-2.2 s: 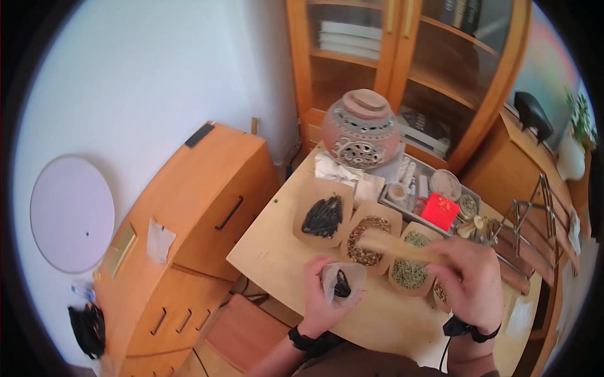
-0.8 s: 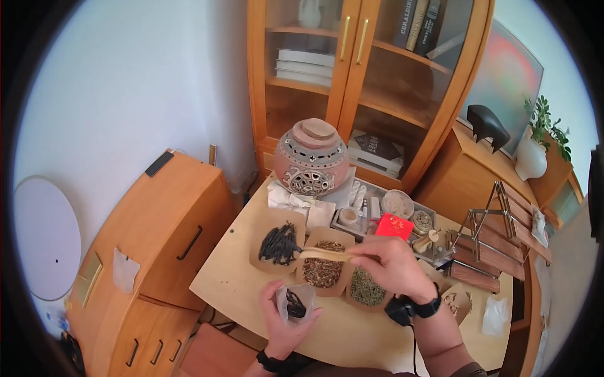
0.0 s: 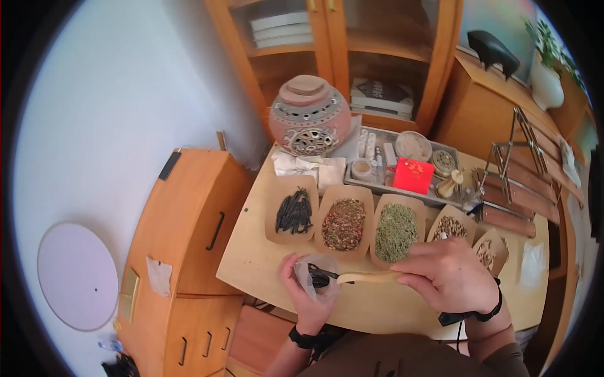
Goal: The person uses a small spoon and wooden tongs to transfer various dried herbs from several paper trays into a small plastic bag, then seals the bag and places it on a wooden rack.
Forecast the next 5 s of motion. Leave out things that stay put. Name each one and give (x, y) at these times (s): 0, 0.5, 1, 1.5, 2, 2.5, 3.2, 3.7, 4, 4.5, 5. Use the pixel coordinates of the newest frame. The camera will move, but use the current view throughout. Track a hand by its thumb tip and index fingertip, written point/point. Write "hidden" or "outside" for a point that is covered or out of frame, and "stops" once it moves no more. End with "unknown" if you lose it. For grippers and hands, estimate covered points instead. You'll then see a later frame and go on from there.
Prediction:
wooden tongs: (373, 277) (349, 273) (352, 228) (311, 221) (313, 220) (345, 213) (360, 276) (363, 219) (316, 218) (303, 216) (309, 212)
right hand: (404, 280)/(402, 272) (386, 293)/(386, 282) (377, 236)/(375, 226) (335, 214)/(334, 214) (332, 213)/(337, 212) (371, 212)/(364, 205) (392, 282)/(387, 272) (388, 230)/(382, 220) (339, 220)/(334, 214) (325, 212)/(318, 208) (332, 211)/(330, 208)

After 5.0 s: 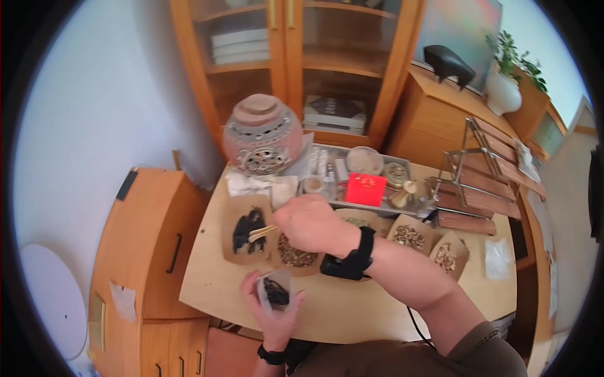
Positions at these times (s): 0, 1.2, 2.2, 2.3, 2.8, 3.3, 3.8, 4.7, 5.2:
wooden tongs: (264, 231) (315, 289) (259, 225) (257, 226) (260, 229) (296, 226) (330, 274) (304, 292) (296, 242)
small translucent plastic bag: (276, 291) (278, 293) (285, 292) (285, 291) (283, 291) (279, 288) (281, 289) (283, 292) (282, 273)
black herb stick: hidden hidden hidden hidden hidden (256, 238) (279, 275) (274, 289) hidden
right hand: (287, 229)/(285, 226) (343, 290)/(338, 281) (278, 215)/(276, 214) (272, 214)/(273, 213) (280, 215)/(277, 214) (329, 228)/(319, 220) (361, 281)/(354, 271) (336, 298)/(330, 289) (317, 248)/(313, 239)

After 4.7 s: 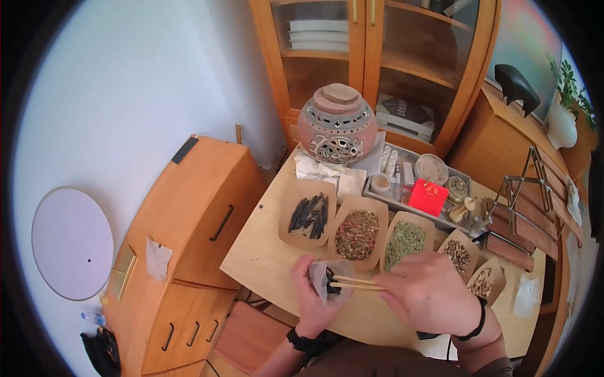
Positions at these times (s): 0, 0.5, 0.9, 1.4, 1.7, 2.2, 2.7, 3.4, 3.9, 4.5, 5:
wooden tongs: (359, 284) (363, 234) (352, 257) (338, 278) (341, 283) (339, 253) (332, 258) (322, 209) (324, 214) (353, 234) (355, 276)
small translucent plastic bag: (331, 281) (335, 262) (330, 258) (326, 279) (326, 281) (323, 264) (325, 276) stops
black herb stick: hidden hidden hidden hidden hidden hidden hidden hidden hidden (316, 244) (319, 281)
left hand: (350, 287)/(311, 256) (349, 284)/(313, 254) (354, 287)/(309, 253) (346, 289)/(299, 253) (341, 291)/(307, 255) (333, 283)/(301, 253) (342, 285)/(316, 259) (344, 283)/(315, 258) (345, 283)/(314, 256) stops
right hand: (388, 296)/(385, 286) (382, 243)/(380, 235) (359, 266)/(354, 257) (371, 294)/(365, 282) (377, 297)/(376, 287) (360, 250)/(353, 243) (364, 264)/(353, 255) (340, 207)/(329, 201) (344, 209)/(338, 204) (389, 231)/(380, 222) (392, 282)/(383, 269)

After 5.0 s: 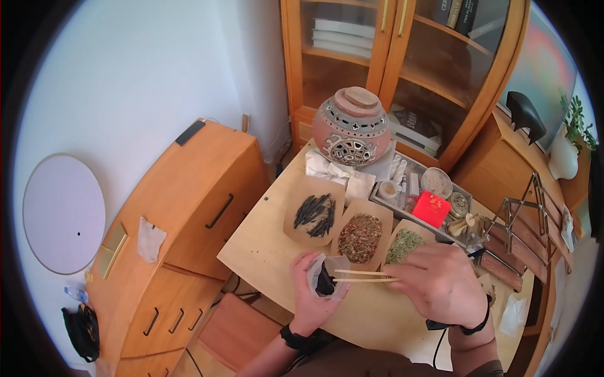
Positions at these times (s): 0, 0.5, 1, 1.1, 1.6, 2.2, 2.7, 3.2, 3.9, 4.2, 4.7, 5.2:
wooden tongs: (366, 276) (364, 228) (329, 219) (328, 218) (324, 218) (327, 220) (330, 210) (370, 254) (370, 272) (380, 227) (346, 207) (337, 202)
small translucent plastic bag: (328, 277) (335, 279) (335, 279) (335, 278) (335, 278) (336, 278) (330, 276) (326, 274) (327, 277) (328, 276) (316, 274) (318, 275)
black herb stick: hidden hidden hidden hidden hidden hidden (304, 218) (338, 251) (328, 274) hidden hidden hidden
right hand: (401, 285)/(395, 271) (386, 232)/(380, 222) (347, 209)/(350, 210) (345, 208)/(346, 208) (344, 208)/(337, 204) (349, 214)/(348, 212) (356, 209)/(346, 203) (395, 258)/(383, 244) (396, 283)/(392, 269) (401, 243)/(398, 229) (364, 212)/(359, 202) (358, 203)/(350, 194)

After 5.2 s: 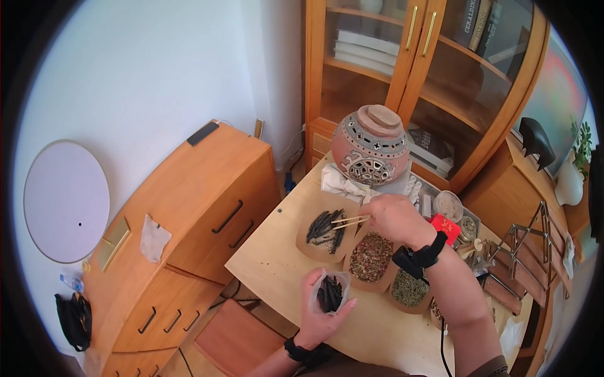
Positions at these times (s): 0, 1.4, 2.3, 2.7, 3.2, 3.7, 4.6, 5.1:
wooden tongs: (352, 221) (357, 215) (370, 251) (382, 251) (347, 236) (354, 228) (380, 292) (389, 259)
right hand: (373, 223)/(366, 213) (380, 219)/(373, 214) (398, 256)/(388, 247) (403, 268)/(396, 252) (366, 241)/(359, 232) (375, 231)/(369, 224) (408, 301)/(400, 290) (408, 278)/(405, 265)

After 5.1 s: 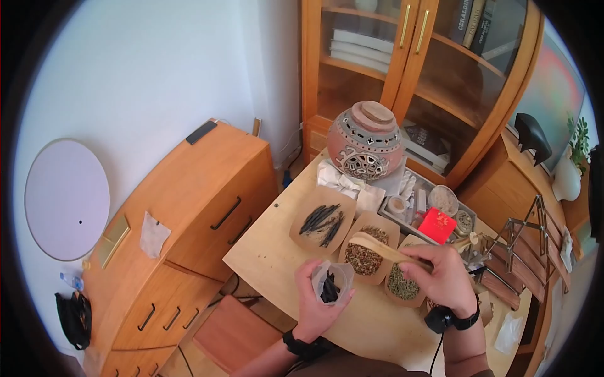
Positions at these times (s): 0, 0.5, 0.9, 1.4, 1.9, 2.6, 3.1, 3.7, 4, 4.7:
wooden tongs: (382, 250) (346, 219) (343, 218) (370, 257) (371, 282) (367, 234) (336, 217) (356, 231) (372, 292) (354, 296)
black herb stick: hidden hidden hidden (329, 248) (333, 274) hidden hidden hidden hidden hidden
black herb stick: hidden hidden hidden hidden hidden hidden hidden (339, 231) (347, 289) hidden
right hand: (401, 269)/(398, 256) (365, 223)/(360, 215) (362, 223)/(356, 215) (397, 264)/(389, 256) (393, 295)/(392, 285) (385, 245)/(383, 234) (347, 226)/(351, 221) (375, 245)/(373, 236) (394, 304)/(393, 291) (375, 304)/(375, 298)

